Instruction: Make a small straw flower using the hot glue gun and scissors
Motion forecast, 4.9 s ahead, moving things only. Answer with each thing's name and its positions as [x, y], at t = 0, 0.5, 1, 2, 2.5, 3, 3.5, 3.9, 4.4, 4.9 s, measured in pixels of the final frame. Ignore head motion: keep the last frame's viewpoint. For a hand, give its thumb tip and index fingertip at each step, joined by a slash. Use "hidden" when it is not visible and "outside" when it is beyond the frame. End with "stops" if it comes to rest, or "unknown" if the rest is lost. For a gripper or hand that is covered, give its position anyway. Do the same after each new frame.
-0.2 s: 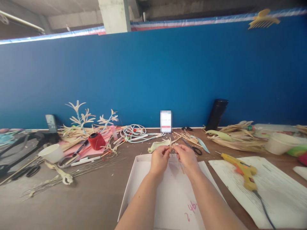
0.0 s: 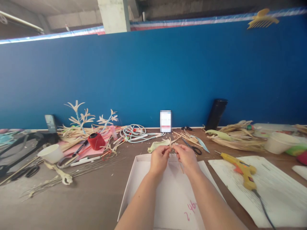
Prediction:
small straw flower: [171, 144] [172, 145] [171, 145] [170, 146] [170, 146] [170, 146] [166, 142] stops
left hand: [170, 149]/[172, 150] [170, 150]/[172, 150] [169, 150]/[172, 150] [168, 150]/[170, 151] [167, 149]/[170, 150] [167, 149]/[169, 150] [165, 145]/[167, 147] [165, 145]/[166, 144] [167, 146]/[168, 142] [166, 143]/[167, 140]
right hand: [173, 144]/[175, 150] [173, 144]/[176, 151] [173, 144]/[175, 151] [172, 144]/[174, 152] [173, 143]/[171, 147] [173, 143]/[171, 147] [172, 144]/[170, 144] [167, 149]/[166, 146] [170, 146]/[169, 146] [168, 145]/[167, 146]

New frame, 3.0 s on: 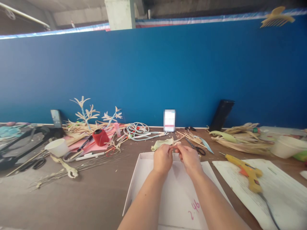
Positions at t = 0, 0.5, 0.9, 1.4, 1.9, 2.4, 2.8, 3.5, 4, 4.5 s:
small straw flower: [174, 145] [170, 141] [169, 140] [173, 140] [172, 139] [171, 140] [173, 140] stops
left hand: [171, 148]/[173, 149] [170, 144]/[171, 146] [169, 144]/[170, 143] [172, 145]/[172, 141] [171, 142]/[171, 140] [171, 143]/[172, 142] [171, 144]/[173, 143] [171, 144]/[174, 144] [172, 144]/[173, 142] [172, 143]/[172, 139]
right hand: [177, 142]/[174, 146] [176, 143]/[174, 143] [171, 148]/[170, 145] [174, 145]/[173, 146] [173, 144]/[172, 145] [172, 145]/[170, 146] [173, 146]/[170, 145] [174, 146]/[170, 145] stops

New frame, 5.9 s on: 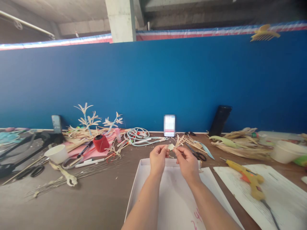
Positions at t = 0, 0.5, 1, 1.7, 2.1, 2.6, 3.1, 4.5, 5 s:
small straw flower: [174, 146] [174, 145] [172, 146] [172, 146] [176, 149] [178, 150] [178, 151] [178, 152] [179, 154]
left hand: [167, 146]/[168, 147] [170, 149]/[171, 143] [173, 149]/[174, 148] [171, 149]/[174, 149] [174, 153]/[177, 152] [174, 154]/[178, 155] [176, 154]/[179, 155] [176, 155]/[178, 156] [178, 156]/[179, 156]
right hand: [176, 149]/[175, 149] [174, 150]/[173, 149] [174, 152]/[172, 151] [181, 147]/[178, 144] [184, 146]/[178, 147] [182, 146]/[179, 150] [181, 145]/[180, 151] [181, 146]/[179, 145] [179, 146]/[178, 148]

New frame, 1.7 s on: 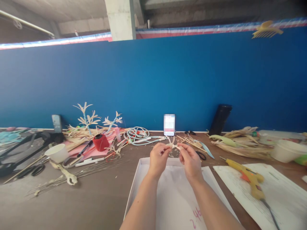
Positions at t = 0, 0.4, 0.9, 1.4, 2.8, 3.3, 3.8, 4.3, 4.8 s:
small straw flower: [172, 145] [176, 148] [177, 149] [178, 150] stops
left hand: [170, 148]/[173, 148] [173, 152]/[176, 151] [174, 153]/[177, 154] [176, 153]/[178, 154] [175, 155]/[177, 155] [177, 156]/[179, 156] [179, 155]/[180, 155] [178, 155]/[178, 157] [176, 156]/[178, 158]
right hand: [180, 146]/[178, 144] [183, 145]/[177, 147] [181, 145]/[179, 149] [181, 145]/[179, 150] [180, 145]/[179, 145] [179, 146]/[178, 148] stops

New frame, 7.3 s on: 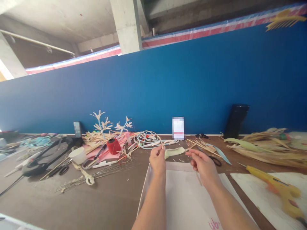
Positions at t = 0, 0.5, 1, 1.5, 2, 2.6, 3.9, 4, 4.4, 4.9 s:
small straw flower: [163, 146] [162, 145] [172, 145] [177, 148] [177, 148] [168, 143] [182, 150] [183, 150] [186, 148] [189, 148]
left hand: [163, 147]/[162, 146] [164, 146]/[163, 145] [170, 149]/[172, 148] [173, 150]/[176, 150] [173, 151]/[176, 150] [170, 144]/[168, 144] [182, 153]/[180, 152] [183, 152]/[181, 152] [185, 153]/[183, 149] [185, 153]/[184, 150]
right hand: [190, 152]/[190, 150] [196, 150]/[195, 146] [194, 151]/[193, 145] [187, 151]/[187, 148] [185, 153]/[184, 152] [192, 150]/[189, 146] [184, 153]/[182, 156] [184, 153]/[183, 155] [191, 150]/[189, 152] [193, 149]/[192, 149]

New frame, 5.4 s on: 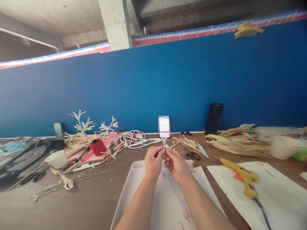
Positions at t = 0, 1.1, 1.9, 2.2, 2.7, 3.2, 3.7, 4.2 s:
small straw flower: [166, 146] [172, 142] [176, 140] [173, 140] [164, 147] [165, 147] [165, 148] [167, 149]
left hand: [163, 150]/[165, 147] [152, 148]/[152, 146] [134, 145]/[134, 144] [144, 147]/[144, 139] [159, 147]/[162, 146] [166, 152]/[166, 151] [165, 152]/[166, 154] [166, 153]/[168, 154]
right hand: [166, 149]/[166, 148] [169, 148]/[170, 146] [175, 147]/[175, 145] [173, 148]/[173, 146] [165, 154]/[165, 153] [165, 154]/[166, 156] [166, 153]/[166, 154] [167, 153]/[168, 154]

